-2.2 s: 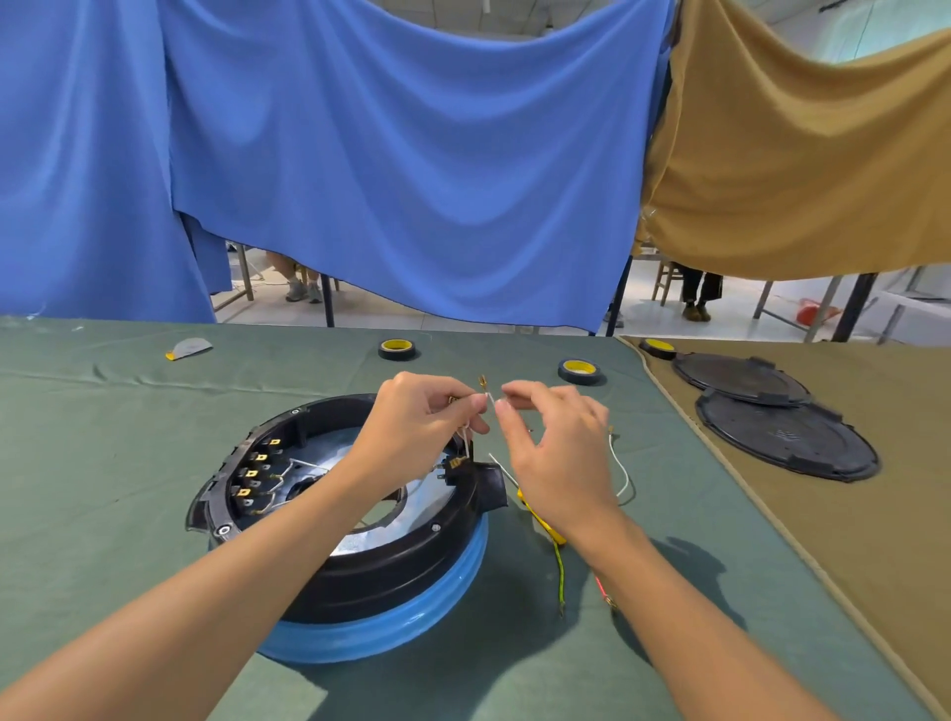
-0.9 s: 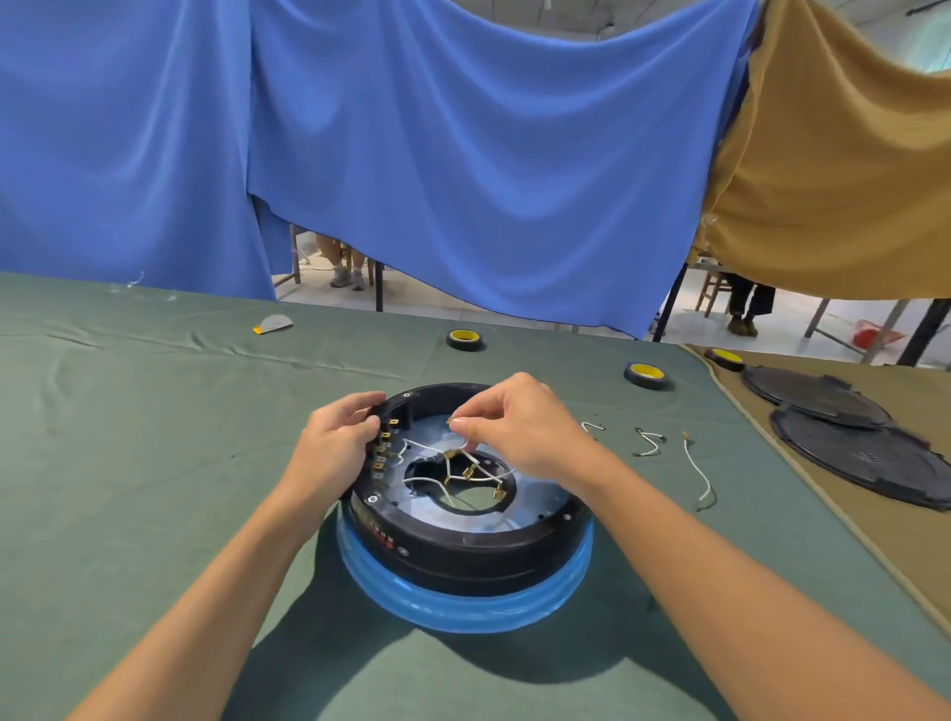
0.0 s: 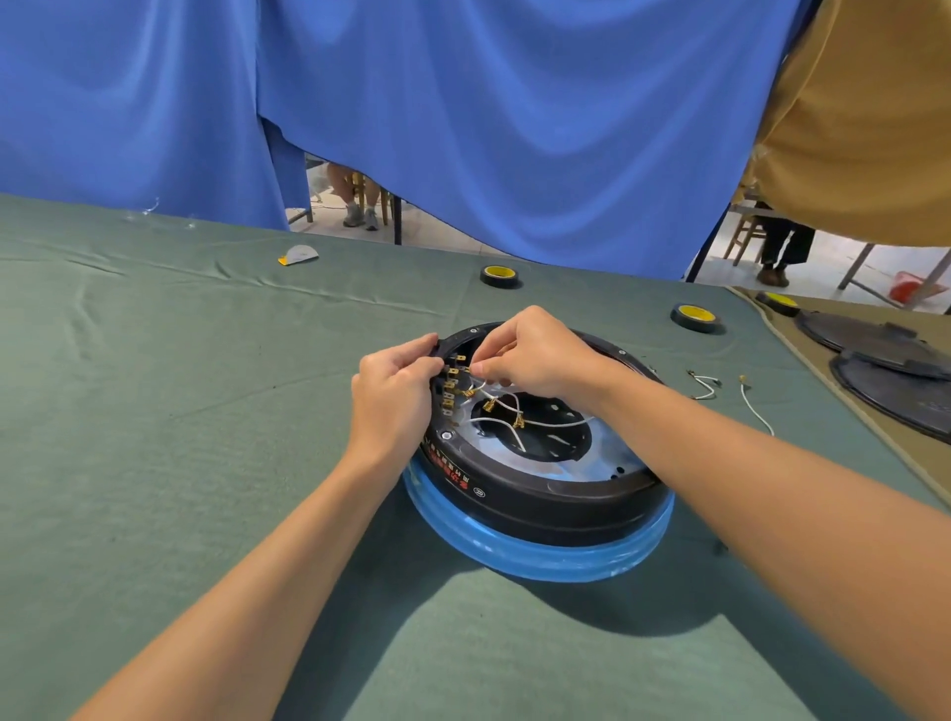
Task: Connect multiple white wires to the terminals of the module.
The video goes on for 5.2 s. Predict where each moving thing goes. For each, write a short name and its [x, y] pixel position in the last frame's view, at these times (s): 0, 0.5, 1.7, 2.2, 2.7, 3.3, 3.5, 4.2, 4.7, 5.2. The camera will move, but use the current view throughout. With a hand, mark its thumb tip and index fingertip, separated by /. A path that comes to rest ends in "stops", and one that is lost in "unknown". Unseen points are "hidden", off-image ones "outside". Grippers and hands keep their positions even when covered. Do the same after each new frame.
white wire with brass connectors: [490, 385] [489, 387] [491, 384] [483, 400] [472, 397] [462, 394] [469, 395] [464, 395] hidden hidden
right hand: [468, 368]/[464, 373] [471, 370]/[464, 373] [482, 358]/[476, 363] [460, 391]/[461, 390] [459, 375]/[468, 383] [460, 374]/[466, 370] [464, 378]/[457, 378] [467, 375]/[456, 380] [447, 397]/[448, 391] [454, 398]/[456, 394]

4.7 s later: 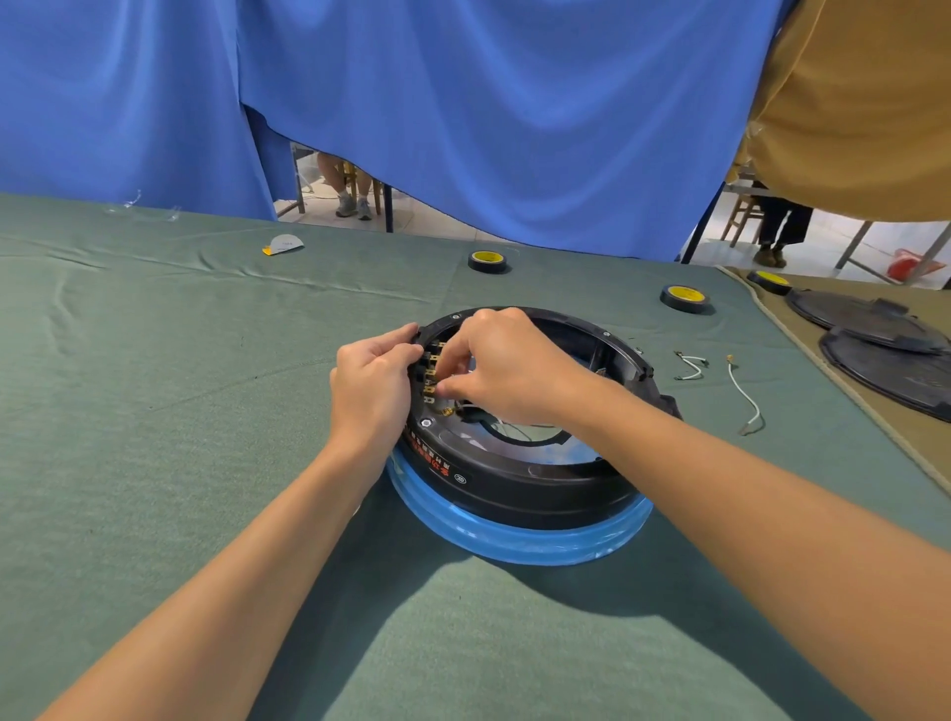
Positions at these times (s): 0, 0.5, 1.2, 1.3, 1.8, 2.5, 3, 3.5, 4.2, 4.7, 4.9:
left hand: [418, 351]/[419, 328] [412, 349]/[415, 328] [412, 351]/[415, 328] [411, 351]/[414, 328] [411, 351]/[414, 328] [414, 353]/[418, 328] [407, 347]/[404, 324] [413, 356]/[405, 336] [392, 367]/[400, 350] [395, 365]/[406, 352] [399, 363]/[410, 353]
right hand: [427, 383]/[429, 376] [434, 383]/[437, 379] [436, 384]/[435, 378] [435, 382]/[435, 378] [438, 384]/[438, 378] [433, 385]/[439, 384] [433, 377]/[436, 377] [435, 375]/[435, 380] [433, 374]/[438, 382] [433, 375]/[438, 386] [457, 389]/[459, 389]

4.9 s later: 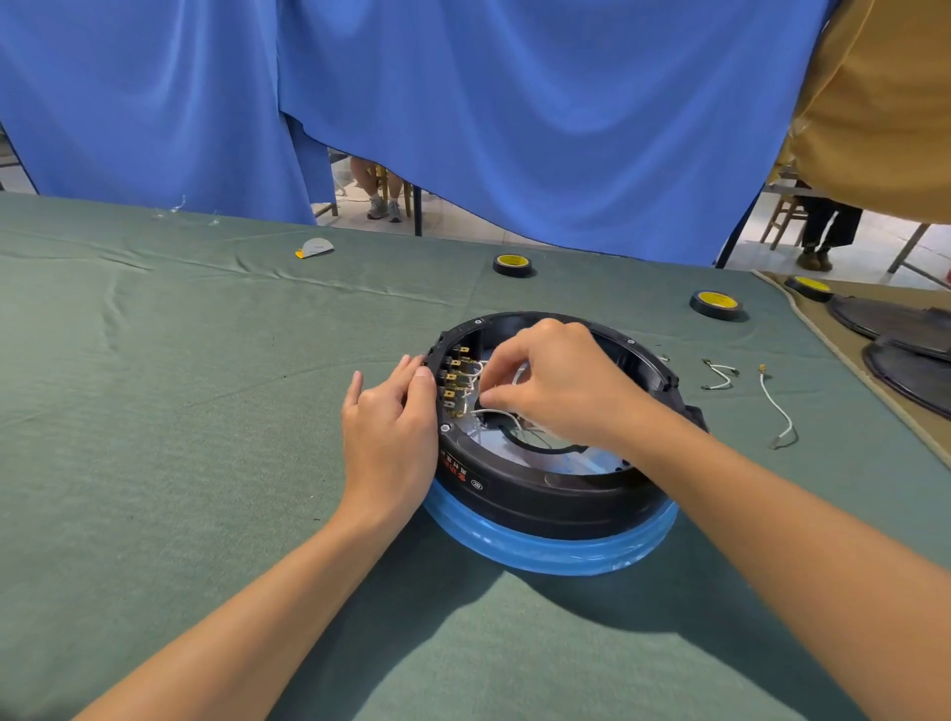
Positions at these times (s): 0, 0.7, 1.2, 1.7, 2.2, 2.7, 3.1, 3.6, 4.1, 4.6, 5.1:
long white wire: [779, 407] [779, 407] [779, 407] [779, 407] [779, 407] [779, 407] [779, 407] [779, 407] [779, 407] [768, 400] [760, 393]
short curved white wire: [498, 412] [475, 420] [478, 422] [474, 419] [481, 418] [477, 416] [504, 413] stops
left hand: [419, 367]/[431, 357] [416, 369]/[430, 359] [417, 374]/[432, 355] [416, 373]/[429, 359] [434, 390]/[419, 357] [432, 388]/[419, 354] [441, 387]/[423, 350] [447, 347]/[460, 310] [443, 350]/[457, 295] [473, 350]/[471, 291] [685, 364]/[635, 340]
right hand: [475, 393]/[477, 394] [447, 412]/[452, 409] [449, 409]/[463, 416] [442, 402]/[452, 409] [463, 406]/[463, 408] [455, 397]/[451, 404] [486, 385]/[476, 388] [489, 364]/[492, 362] [492, 369]/[482, 375] [718, 364]/[704, 367] [748, 397]/[742, 390]

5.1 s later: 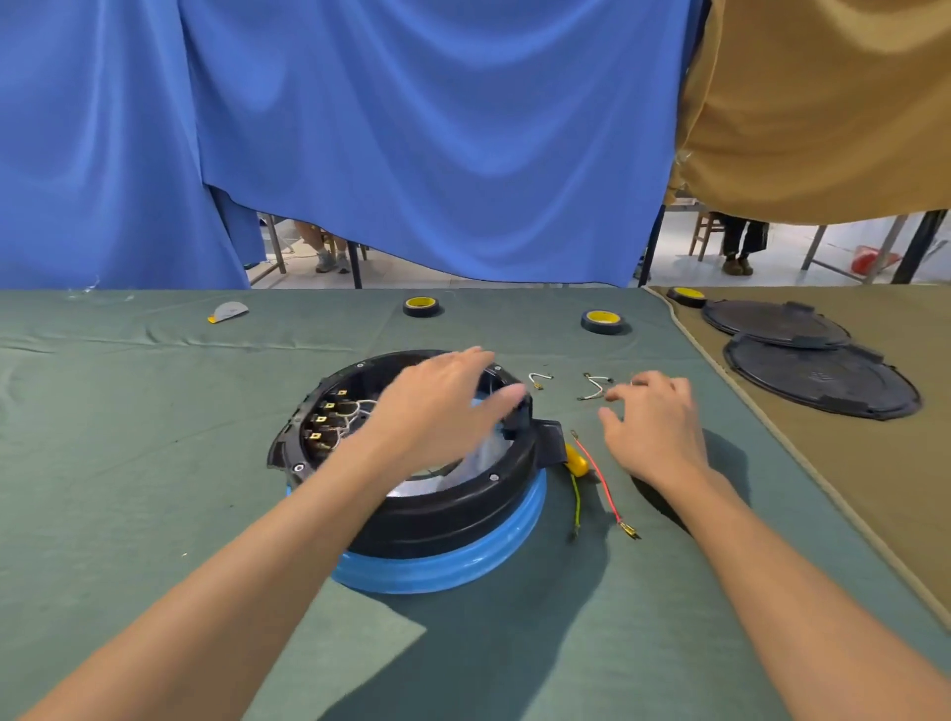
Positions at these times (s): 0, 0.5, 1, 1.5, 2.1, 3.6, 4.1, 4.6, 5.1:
long white wire: [603, 398] [603, 394] [530, 377] [497, 331] [413, 360] [378, 393] stops
left hand: [519, 382]/[490, 365] [563, 399]/[552, 375] [499, 331]/[502, 331] [482, 303]/[477, 305] [310, 340]/[307, 337] [330, 394]/[323, 387] stops
right hand: [609, 403]/[609, 397] [629, 409]/[613, 396] [558, 396]/[554, 379] [500, 330]/[488, 305] [380, 337]/[371, 342] [356, 382]/[356, 393] stops

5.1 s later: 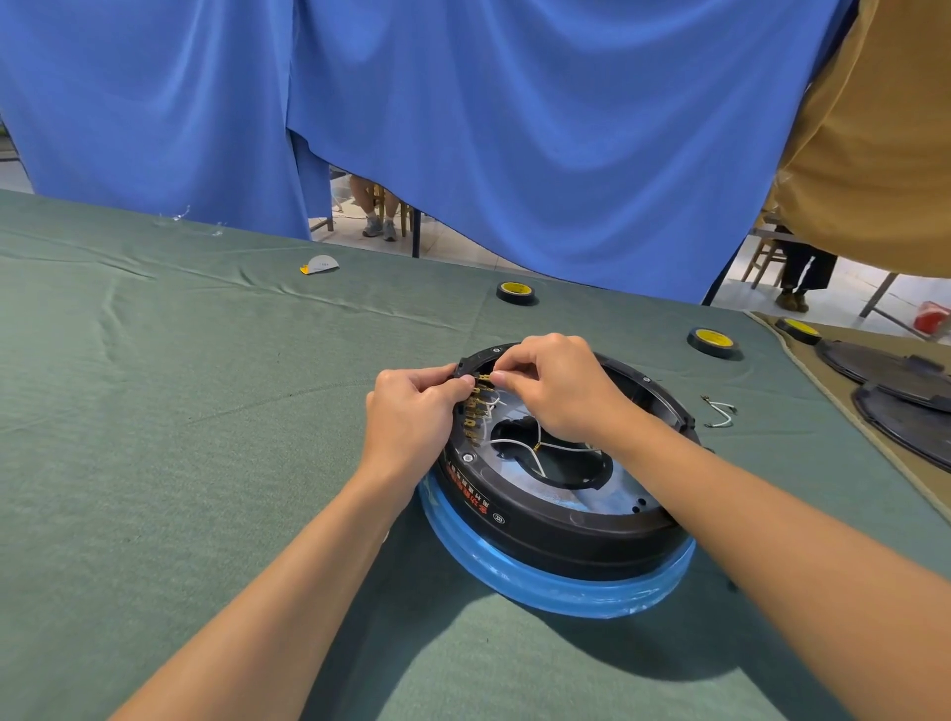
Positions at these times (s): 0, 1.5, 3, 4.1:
long white wire: [513, 387] [537, 391] stops
short bent white wire: hidden hidden [575, 365] [483, 395]
left hand: [472, 377]/[484, 368] [444, 368]/[445, 353] [434, 364]/[445, 355] [436, 372]/[443, 360]
right hand: [490, 368]/[487, 376] [677, 400]/[659, 404] [556, 349]/[550, 358] [474, 378]/[467, 379]

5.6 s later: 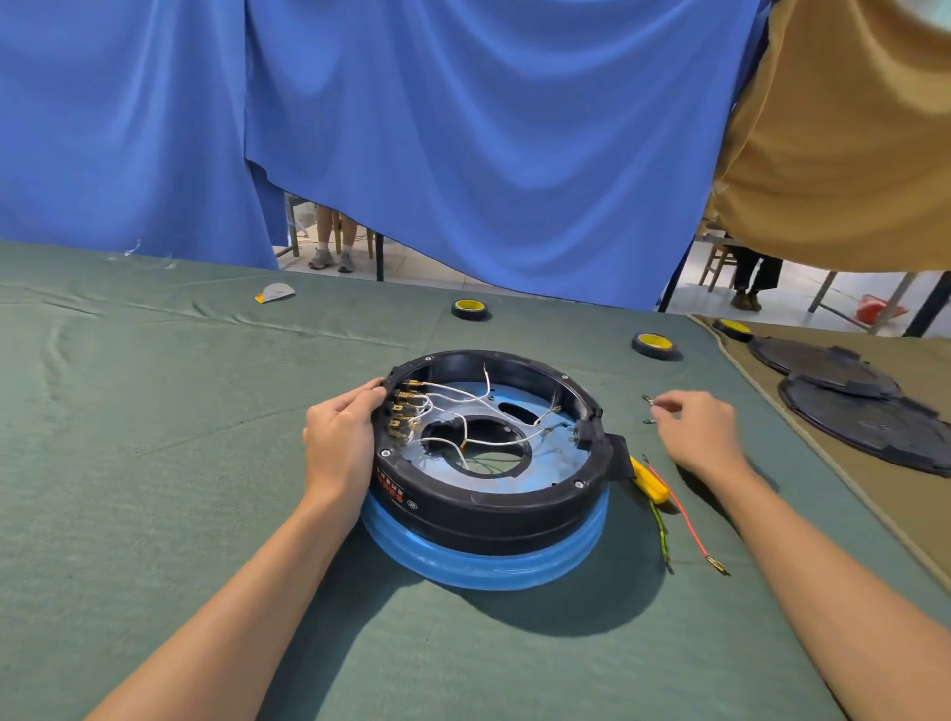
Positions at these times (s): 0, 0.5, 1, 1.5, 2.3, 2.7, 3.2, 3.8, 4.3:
short S-shaped white wire: [652, 409] [644, 384] [514, 397] [429, 433] [430, 426] [422, 426] [413, 432] [411, 428] [417, 420]
left hand: [384, 392]/[391, 384] [382, 391]/[393, 379] [386, 388]/[399, 376] [381, 388]/[402, 376] [375, 393]/[376, 378] [376, 394]/[376, 378] [375, 394]/[389, 388] [375, 389]/[397, 425] [375, 390]/[398, 421]
right hand: [660, 409]/[655, 407] [656, 388]/[649, 394] [542, 414]/[499, 368] [414, 419]/[420, 414] [418, 411]/[407, 409] [414, 411]/[403, 411] [399, 406]/[394, 405] [400, 423]/[388, 419] [404, 420]/[394, 416]

